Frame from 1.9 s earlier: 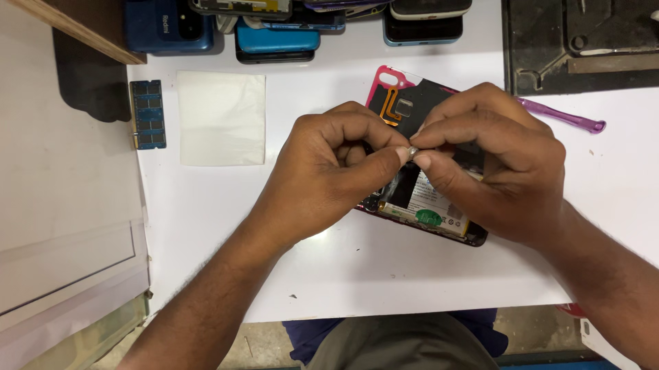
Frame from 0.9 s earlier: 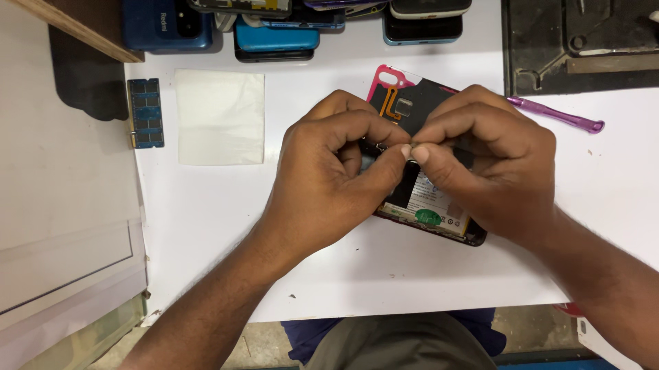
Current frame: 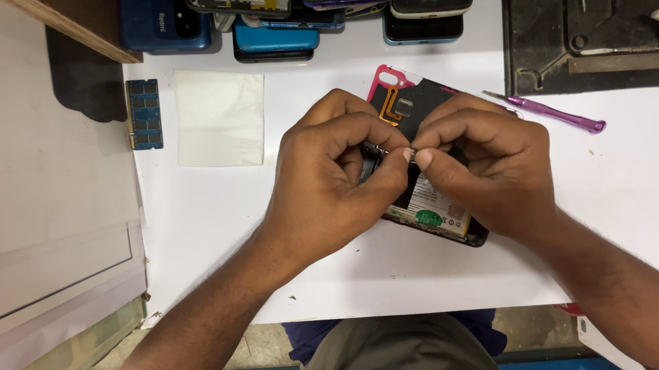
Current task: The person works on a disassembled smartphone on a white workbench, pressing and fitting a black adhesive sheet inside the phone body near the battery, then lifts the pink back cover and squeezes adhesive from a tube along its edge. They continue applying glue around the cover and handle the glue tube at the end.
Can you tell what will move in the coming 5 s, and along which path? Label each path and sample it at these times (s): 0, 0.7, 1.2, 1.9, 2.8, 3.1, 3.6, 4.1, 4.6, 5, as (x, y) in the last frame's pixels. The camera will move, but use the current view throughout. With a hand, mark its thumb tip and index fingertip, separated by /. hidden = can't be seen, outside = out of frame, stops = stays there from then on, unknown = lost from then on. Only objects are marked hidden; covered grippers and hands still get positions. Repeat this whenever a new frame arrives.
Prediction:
small silver metal phone part: (413, 155) (474, 94) (513, 77) (511, 84) (501, 90) (509, 86) (504, 106) (503, 115) stops
left hand: (401, 157)/(397, 155) (467, 99)/(462, 95) (506, 86)/(503, 65) (513, 81)/(521, 48) (495, 89)/(493, 76) (505, 89)/(498, 84) (501, 109)/(493, 109) (499, 119)/(491, 118) (512, 117)/(504, 101) (501, 122)/(511, 97)
right hand: (423, 155)/(420, 150) (479, 101)/(481, 97) (516, 89)/(526, 80) (513, 94)/(514, 87) (504, 97)/(504, 89) (514, 98)/(514, 91) (511, 109)/(507, 108) (511, 119)/(513, 118) (507, 119)/(508, 115) (510, 111)/(503, 113)

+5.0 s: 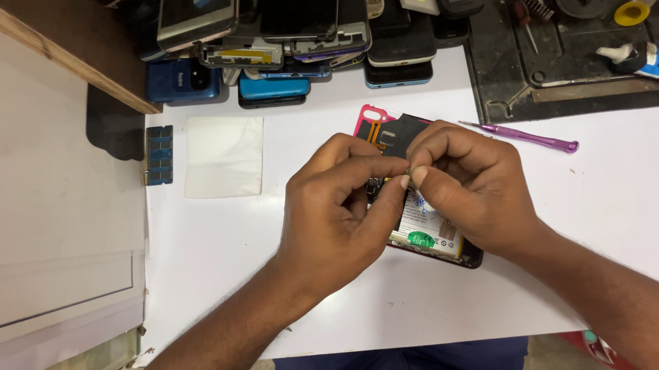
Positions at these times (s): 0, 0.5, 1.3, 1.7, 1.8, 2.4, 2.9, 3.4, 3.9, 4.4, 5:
small silver metal phone part: (410, 178) (405, 185) (406, 175) (406, 180) (406, 182) (410, 186) (403, 188) (400, 188) (403, 193) (404, 192) (398, 181)
left hand: (399, 185)/(403, 168) (394, 187)/(406, 163) (394, 181)/(396, 178) (398, 185)/(395, 182) (396, 186)/(394, 185) (400, 193)/(393, 195) (394, 192)/(398, 185) (390, 192)/(393, 189) (391, 197)/(392, 196) (394, 196)/(396, 193) (386, 182)/(392, 188)
right hand: (420, 176)/(416, 177) (415, 180)/(412, 176) (425, 180)/(424, 173) (418, 181)/(413, 175) (418, 182)/(414, 177) (419, 189)/(419, 185) (414, 195)/(416, 189) (411, 191)/(410, 187) (411, 197)/(414, 195) (414, 196)/(416, 193) (424, 184)/(424, 169)

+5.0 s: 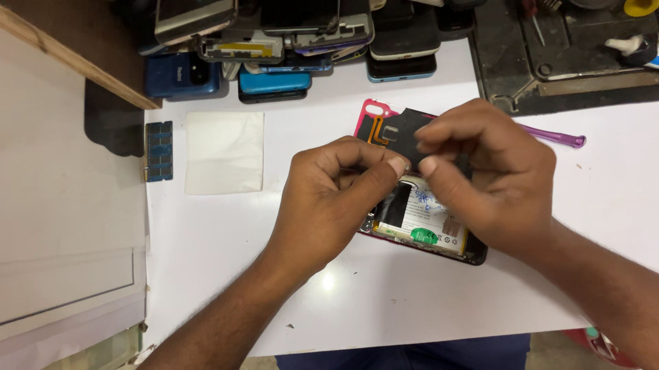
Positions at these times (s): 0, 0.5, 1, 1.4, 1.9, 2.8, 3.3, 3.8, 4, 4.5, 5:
small silver metal phone part: (408, 164) (401, 172) (400, 170) (399, 168) (399, 166) (393, 175) stops
left hand: (396, 165)/(401, 172) (369, 138)/(367, 148) (332, 174)/(342, 143) (326, 174)/(340, 148) (369, 184)/(370, 183) (378, 178)/(378, 181) stops
right hand: (434, 167)/(434, 151) (409, 173)/(413, 173) (376, 220)/(378, 214) (378, 214)/(379, 210) (405, 161)/(404, 167) (401, 176)/(401, 161) (406, 177)/(409, 170) (405, 176)/(408, 162) (405, 177)/(409, 165) (407, 178)/(409, 167) (405, 181)/(406, 170)

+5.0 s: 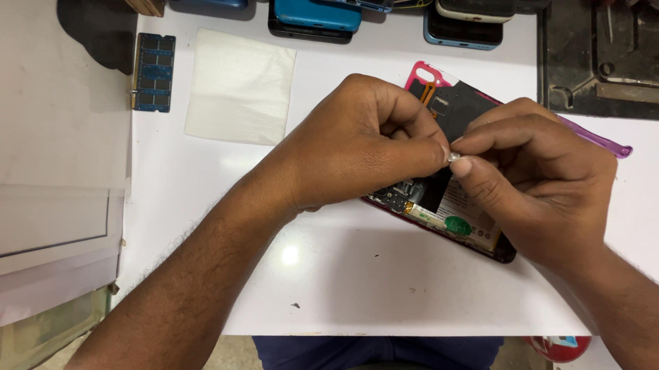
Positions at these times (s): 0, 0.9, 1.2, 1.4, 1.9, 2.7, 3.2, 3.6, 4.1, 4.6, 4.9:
small silver metal phone part: (454, 157) (454, 155) (451, 157) (454, 157) (452, 155) (401, 194) (400, 188) (400, 186) (402, 190) hidden hidden
left hand: (437, 159)/(427, 162) (440, 160)/(431, 168) (439, 162)/(430, 172) (442, 161)/(428, 173) (440, 160)/(432, 170) (376, 141)/(382, 99) (380, 141)/(382, 98) (378, 142)/(383, 105) stops
right hand: (460, 165)/(464, 152) (463, 161)/(463, 157) (459, 163)/(461, 161) (464, 162)/(467, 149) (463, 159)/(465, 159) (415, 196)/(416, 194) (413, 193)/(413, 189) (411, 187)/(417, 184) (431, 196)/(416, 183) (421, 202)/(403, 187) (420, 202)/(404, 187)

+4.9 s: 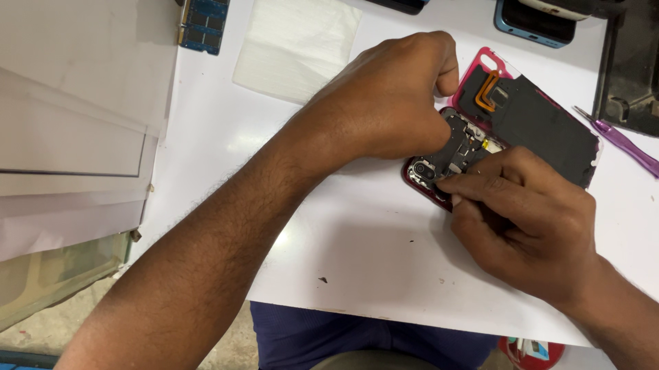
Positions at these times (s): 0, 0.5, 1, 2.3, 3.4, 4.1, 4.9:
black adhesive sheet: (499, 183) (499, 183) (499, 183) (499, 183) (499, 183) (495, 173) (491, 139)
left hand: (426, 128)/(439, 92) (408, 156)/(432, 106) (414, 154)/(432, 107) (418, 160)/(436, 109) (427, 158)/(430, 104) (433, 160)/(444, 91) (432, 164)/(441, 101)
right hand: (460, 197)/(448, 178) (465, 196)/(453, 176) (459, 202)/(446, 182) (449, 185)/(467, 174) (516, 228)/(490, 204) (515, 218)/(484, 190) (546, 191)/(513, 165)

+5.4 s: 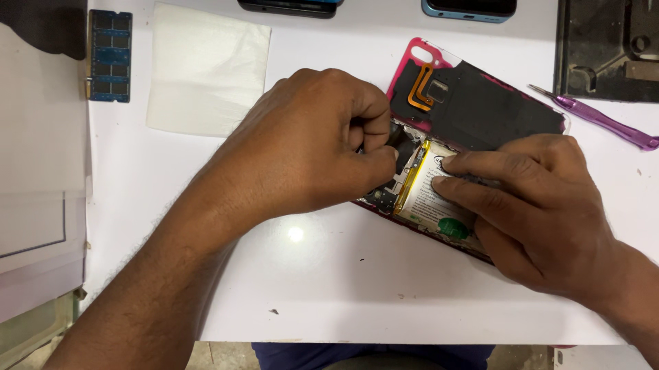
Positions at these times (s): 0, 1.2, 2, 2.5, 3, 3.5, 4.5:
black adhesive sheet: (404, 147) (396, 147) (398, 148) (397, 144) (397, 146) (396, 148) (387, 157)
left hand: (373, 161)/(353, 168) (365, 166)/(338, 167) (366, 165)/(340, 166) (371, 169)/(344, 165) (372, 167)/(345, 166) (370, 169)/(346, 166) (364, 173)/(342, 170)
right hand: (483, 212)/(446, 187) (482, 213)/(447, 190) (473, 210)/(431, 191) (443, 208)/(401, 193) (467, 210)/(432, 200) (532, 192)/(491, 173) (488, 201)/(528, 146)

